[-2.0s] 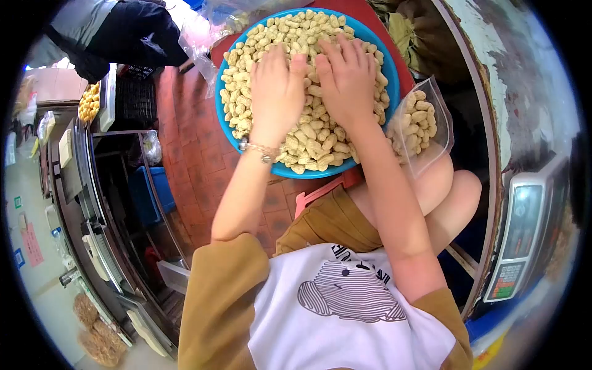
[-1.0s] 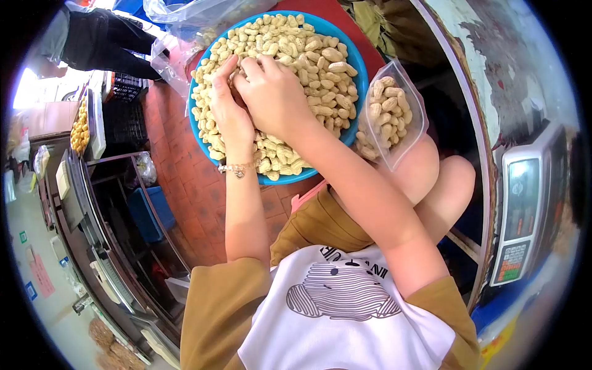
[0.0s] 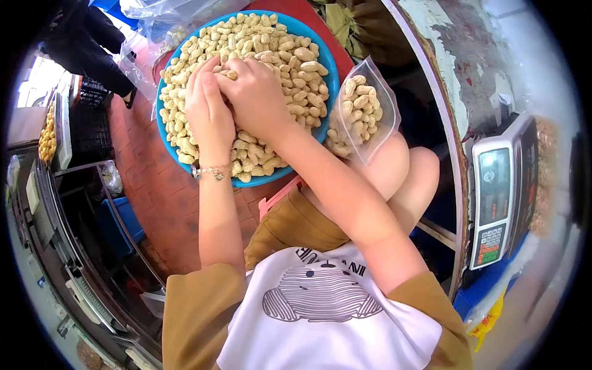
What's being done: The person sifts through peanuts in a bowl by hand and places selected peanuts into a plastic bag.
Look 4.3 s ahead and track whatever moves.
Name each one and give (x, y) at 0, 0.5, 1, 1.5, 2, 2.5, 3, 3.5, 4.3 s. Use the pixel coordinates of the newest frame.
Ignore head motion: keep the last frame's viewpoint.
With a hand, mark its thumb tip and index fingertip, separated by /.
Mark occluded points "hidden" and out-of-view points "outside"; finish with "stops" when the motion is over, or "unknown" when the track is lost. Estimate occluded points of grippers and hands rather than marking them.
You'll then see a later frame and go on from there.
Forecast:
handful of peanuts in shells: (227, 78) (241, 85) (244, 81) (267, 95) (394, 122) (378, 117) (376, 114) hidden hidden
left hand: (203, 73)/(219, 61) (203, 71)/(213, 47) (187, 86)/(214, 50) (203, 98)/(225, 53) (366, 80)/(386, 59) (347, 78)/(368, 59) (367, 88)/(376, 62) (305, 178)/(320, 159) (178, 112)/(165, 100)
right hand: (222, 90)/(219, 84) (231, 59)/(231, 48) (256, 51)/(236, 49) (307, 50)/(257, 34) (435, 104)/(406, 65) (417, 96)/(399, 67) (429, 99)/(413, 70) (391, 117)/(380, 83) (226, 130)/(244, 70)

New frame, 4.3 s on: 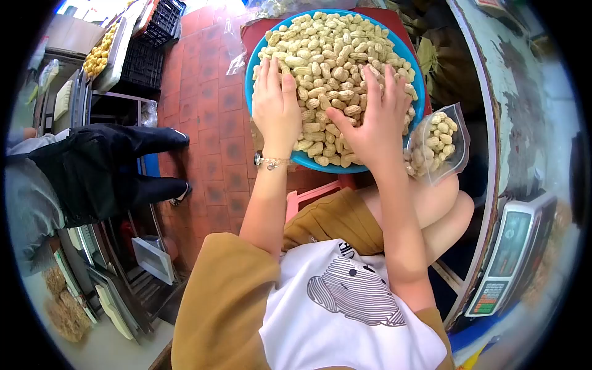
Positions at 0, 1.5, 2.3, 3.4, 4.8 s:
handful of peanuts in shells: hidden hidden (360, 77) hidden (383, 75)
left hand: (289, 75)/(273, 58) (261, 86)/(267, 70) (346, 64)/(323, 46) (354, 51)/(354, 43) (363, 47)/(370, 39)
right hand: (329, 111)/(368, 68) (309, 77)/(311, 64) (386, 67)/(383, 46) (356, 55)/(357, 46) (403, 63)/(388, 46)

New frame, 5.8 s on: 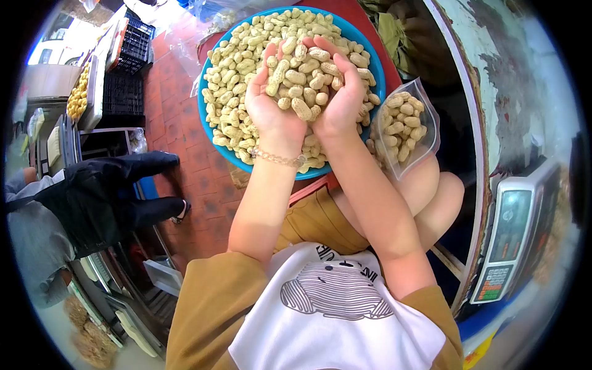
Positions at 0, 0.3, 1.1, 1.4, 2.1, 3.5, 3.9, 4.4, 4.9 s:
handful of peanuts in shells: (302, 79) (298, 79) (293, 79) (292, 82) (293, 90) (413, 163) (410, 161) (413, 161) (408, 165)
left hand: (265, 67)/(270, 41) (260, 66)/(270, 39) (257, 70)/(264, 41) (254, 73)/(266, 42) (249, 86)/(263, 52) (394, 136)/(415, 113) (392, 138)/(412, 114) stops
right hand: (337, 57)/(317, 40) (335, 51)/(313, 33) (326, 54)/(303, 40) (323, 57)/(302, 38) (327, 64)/(307, 45) (448, 157)/(440, 129) (443, 157)/(436, 123) (444, 164)/(442, 130) (443, 162)/(441, 129)

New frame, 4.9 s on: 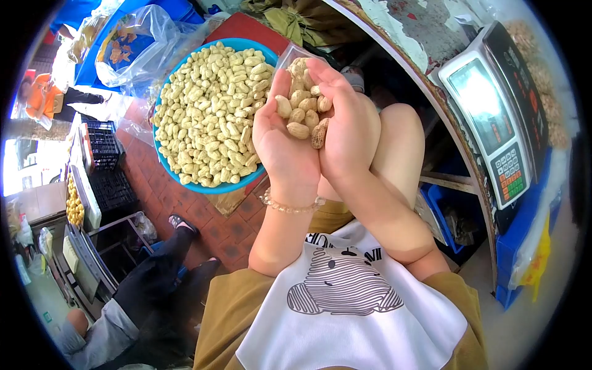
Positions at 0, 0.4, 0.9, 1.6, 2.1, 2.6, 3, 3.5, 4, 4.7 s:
clear plastic zip bag of peanuts: (294, 55) (294, 55) (294, 55) (294, 55) (324, 88) (314, 83) (310, 85) (311, 79) stops
handful of peanuts in shells: (303, 109) (251, 125) hidden hidden hidden hidden hidden hidden hidden hidden
left hand: (272, 99)/(285, 70) (236, 117)/(254, 96) (164, 118)/(171, 98) (214, 73)/(208, 64) (308, 32)/(306, 34) (289, 38)/(286, 36) (276, 39)/(285, 41) (149, 173)/(149, 152) (168, 158)/(170, 143) (187, 101)/(185, 103)
right hand: (328, 85)/(312, 63) (259, 97)/(245, 88) (172, 97)/(168, 102) (273, 120)/(270, 97) (336, 120)/(334, 112) (321, 124)/(324, 120) (327, 125)/(331, 115) (242, 128)/(233, 108) (191, 76)/(190, 70) (202, 81)/(195, 77)

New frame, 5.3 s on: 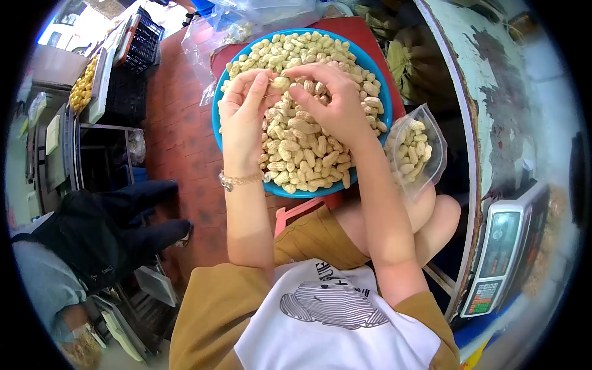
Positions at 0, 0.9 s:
single peanut in shell: (281, 83) (262, 140)
left hand: (260, 75)/(266, 71) (254, 144)/(249, 147)
right hand: (294, 92)/(292, 76) (263, 152)/(265, 138)

